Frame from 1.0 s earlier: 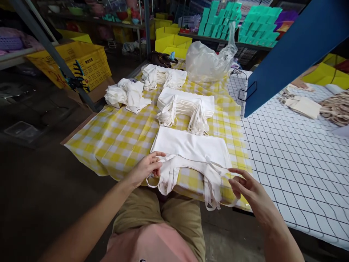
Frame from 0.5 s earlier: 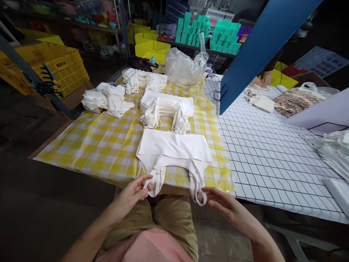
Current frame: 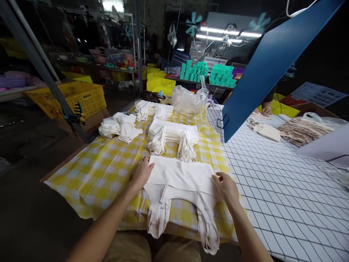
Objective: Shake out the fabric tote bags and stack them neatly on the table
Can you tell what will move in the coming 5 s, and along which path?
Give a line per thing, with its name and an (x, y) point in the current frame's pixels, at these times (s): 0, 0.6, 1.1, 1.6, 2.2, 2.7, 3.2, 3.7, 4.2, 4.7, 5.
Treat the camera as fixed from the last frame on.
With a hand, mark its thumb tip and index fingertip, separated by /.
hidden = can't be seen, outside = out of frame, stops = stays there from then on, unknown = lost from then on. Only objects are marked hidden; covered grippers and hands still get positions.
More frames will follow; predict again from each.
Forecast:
white fabric tote bag: (180, 180) (179, 179) (179, 179) (185, 162) (182, 188) (182, 190) (185, 156) (181, 130) (175, 131) stops
left hand: (152, 164)/(149, 162) (154, 160)/(152, 161) (154, 156)/(152, 158) (150, 138)/(148, 143) (143, 197)/(147, 201) (140, 202)/(147, 205) (141, 135)/(144, 136) (149, 106)/(149, 110) (156, 119)/(157, 116) (158, 118)/(156, 113) (160, 140)/(162, 134)
right hand: (214, 176)/(215, 175) (210, 171)/(209, 170) (208, 166)/(213, 172) (224, 155)/(223, 158) (226, 213)/(222, 215) (227, 217)/(222, 219) (231, 151)/(227, 152) (213, 118)/(213, 125) (195, 125)/(195, 128) (198, 126)/(201, 126) (204, 147)/(204, 147)

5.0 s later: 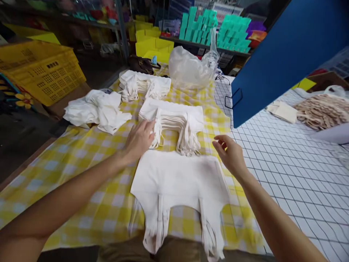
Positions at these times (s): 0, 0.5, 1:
left hand: (154, 132)/(156, 124) (164, 205)/(165, 188) (156, 196)/(163, 190)
right hand: (214, 141)/(214, 140) (200, 200)/(199, 191) (207, 204)/(199, 195)

